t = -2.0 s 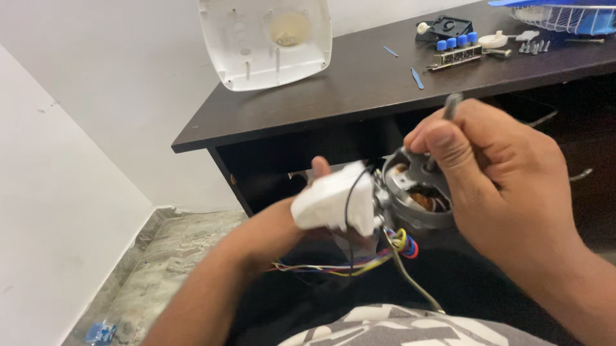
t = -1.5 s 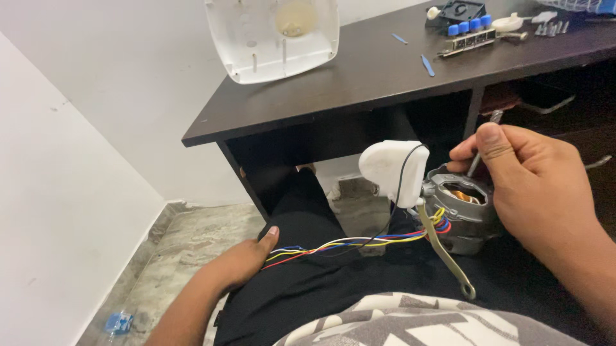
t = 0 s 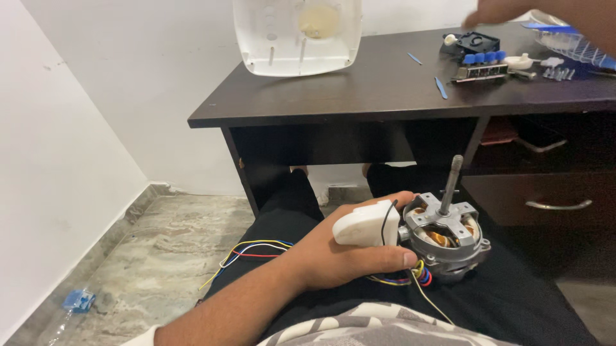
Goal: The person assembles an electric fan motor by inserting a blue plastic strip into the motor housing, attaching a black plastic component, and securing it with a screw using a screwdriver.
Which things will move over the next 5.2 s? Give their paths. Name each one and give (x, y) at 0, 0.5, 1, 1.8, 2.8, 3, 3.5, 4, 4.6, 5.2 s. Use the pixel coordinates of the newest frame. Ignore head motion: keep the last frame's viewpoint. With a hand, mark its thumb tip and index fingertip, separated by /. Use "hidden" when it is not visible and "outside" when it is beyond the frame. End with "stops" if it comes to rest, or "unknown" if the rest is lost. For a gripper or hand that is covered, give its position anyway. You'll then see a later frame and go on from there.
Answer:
metal fan motor with white bracket and wires: (447, 237) (443, 232) (438, 226) (395, 250) (395, 250) (395, 248) stops
black plastic gearbox housing: (477, 43) (479, 43) (482, 42) (439, 179) (420, 189) (424, 187) (421, 183) (434, 179) (457, 169) (446, 180)
left hand: (414, 264)/(416, 200) (411, 260)/(411, 196) (397, 235)/(402, 195) (360, 225)/(372, 214) (368, 232)/(371, 217) (370, 231)/(369, 214) (375, 227)/(367, 215) (378, 226)/(368, 217) (379, 230)/(370, 220) (381, 232)/(374, 217)

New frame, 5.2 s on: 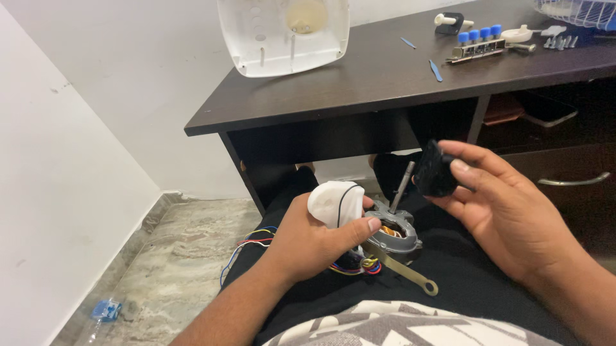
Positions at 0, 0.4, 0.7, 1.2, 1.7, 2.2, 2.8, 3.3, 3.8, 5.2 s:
metal fan motor with white bracket and wires: (390, 237) (390, 238) (374, 233) (346, 176) (345, 179) (354, 180) (383, 175) (393, 184) (412, 198) (466, 243)
black plastic gearbox housing: (435, 170) (437, 176) (445, 173) (431, 185) (398, 220) (386, 214) (421, 198) (428, 205) (459, 197) (520, 234)
left hand: (375, 227)/(368, 212) (373, 226)/(367, 212) (340, 198)/(346, 199) (289, 174)/(306, 181) (291, 177)/(302, 181) (299, 177)/(314, 183) (315, 179)/(342, 190) (323, 187)/(356, 202) (348, 188)/(381, 204) (419, 172)/(431, 218)
right hand: (458, 169)/(442, 156) (465, 159)/(443, 151) (473, 151)/(439, 165) (452, 167)/(425, 189) (411, 196)/(399, 212) (405, 191)/(379, 218) (457, 191)/(423, 215) (428, 247)/(445, 150) (420, 218)/(452, 175) (504, 275)/(496, 195)

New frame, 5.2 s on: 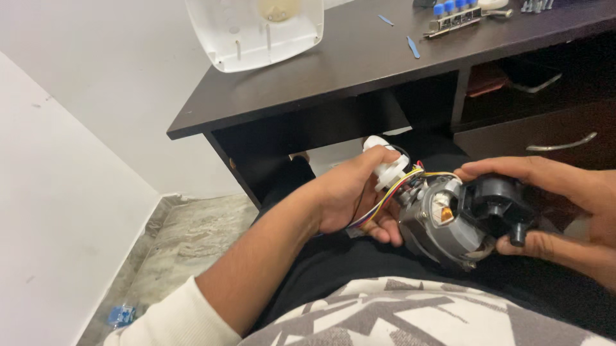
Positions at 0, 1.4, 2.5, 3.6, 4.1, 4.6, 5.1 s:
metal fan motor with white bracket and wires: (443, 221) (427, 212) (358, 227) (357, 217) (370, 222) (379, 226) (373, 240)
black plastic gearbox housing: (495, 207) (457, 195) (352, 196) (357, 177) (377, 180) (384, 193) (379, 206)
left hand: (392, 156)/(409, 200) (452, 265)/(430, 183) (353, 264)/(360, 216) (352, 216)/(356, 176) (369, 238)/(377, 189) (392, 264)/(380, 203) (388, 276)/(376, 203)
right hand: (481, 248)/(470, 171) (462, 231)/(463, 164) (361, 251)/(357, 160) (372, 220)/(388, 157) (386, 201)/(399, 145) (390, 209)/(382, 173) (390, 236)/(380, 183)

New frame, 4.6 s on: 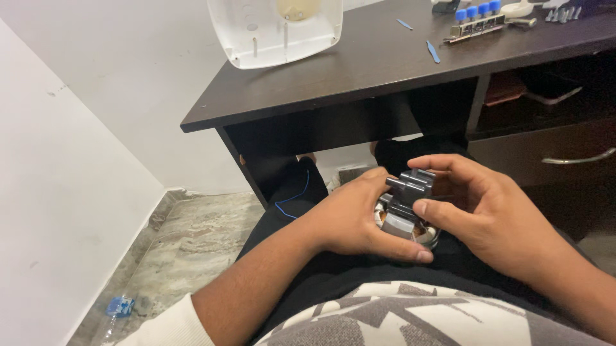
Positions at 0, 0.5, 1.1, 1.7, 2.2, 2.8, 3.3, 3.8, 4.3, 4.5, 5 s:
metal fan motor with white bracket and wires: (404, 223) (399, 237) (393, 242) (392, 241) (392, 241) (391, 244) (387, 243) (387, 241) (383, 242) (387, 247) (376, 229)
black plastic gearbox housing: (410, 190) (405, 203) (397, 216) (395, 220) (393, 222) (392, 223) (389, 223) (388, 223) (387, 228) (388, 234) (377, 221)
left hand: (420, 262)/(404, 201) (418, 274)/(401, 200) (404, 260)/(395, 199) (398, 264)/(394, 195) (387, 265)/(396, 197) (369, 239)/(393, 201) (360, 216)/(392, 208) (403, 187)/(401, 208) (413, 196)/(409, 205) (414, 205)/(410, 218) (390, 189)/(393, 209)
right hand: (417, 207)/(408, 171) (415, 234)/(406, 180) (413, 259)/(405, 186) (410, 260)/(408, 193) (409, 263)/(404, 193) (405, 265)/(399, 195) (403, 266)/(397, 199) (403, 258)/(406, 203) (404, 263)/(403, 205) (407, 268)/(397, 197) (420, 241)/(429, 145)

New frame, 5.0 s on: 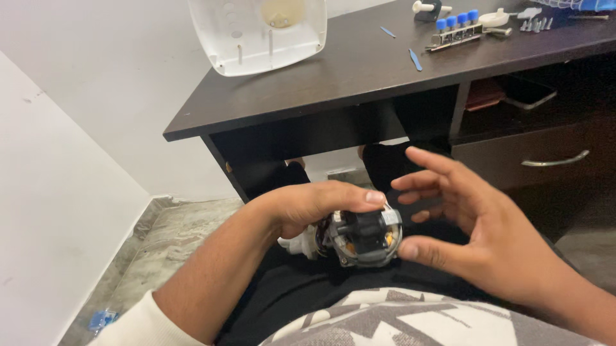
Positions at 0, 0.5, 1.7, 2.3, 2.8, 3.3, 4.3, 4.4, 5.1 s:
metal fan motor with white bracket and wires: (363, 236) (337, 148) (310, 172) (318, 173) stops
black plastic gearbox housing: (364, 229) (314, 132) (295, 166) (304, 165) stops
left hand: (375, 197)/(380, 215) (287, 109)/(337, 133) (270, 149)/(307, 155) (280, 149)/(315, 153) (275, 147)/(314, 155) (277, 147)/(316, 156) stops
right hand: (404, 249)/(412, 153) (434, 189)/(439, 139) (545, 29)/(559, 15) (544, 34)/(568, 10) (557, 29)/(573, 10) (568, 2)/(562, 2) (550, 12)/(560, 18) (548, 14)/(563, 18) (549, 15)/(561, 22)

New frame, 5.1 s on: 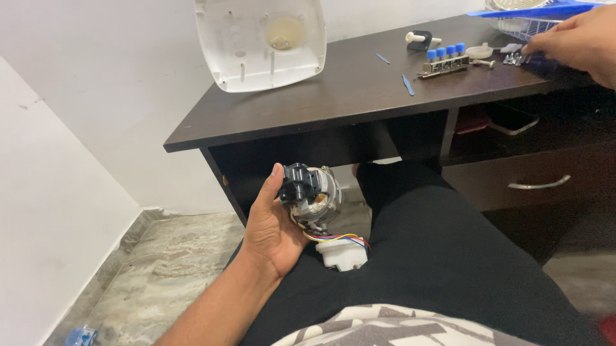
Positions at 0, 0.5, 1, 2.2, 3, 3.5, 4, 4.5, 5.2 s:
metal fan motor with white bracket and wires: (314, 195) (313, 195) (312, 194) (315, 195) (317, 196) (319, 202) (326, 208) stops
black plastic gearbox housing: (298, 184) (298, 184) (298, 182) (302, 184) (310, 185) (318, 191) (328, 193) stops
small silver screw: hidden hidden (522, 55) (521, 56) (429, 122) (344, 183) (340, 184) (343, 184) (348, 189)
left hand: (276, 168)/(314, 179) (275, 167)/(313, 176) (276, 168)/(315, 180) (281, 168)/(313, 176) (294, 173)/(317, 175) (303, 178)/(325, 184) (314, 180)/(336, 192) (319, 182)/(327, 187) (317, 183)/(343, 193)
right hand: (527, 52)/(538, 59) (525, 48)/(535, 53) (522, 46)/(529, 51) (523, 47)/(528, 55) (533, 44)/(530, 50) (349, 189)/(347, 185) (350, 191)/(344, 186) (349, 191)/(348, 186) (351, 202)/(349, 185)

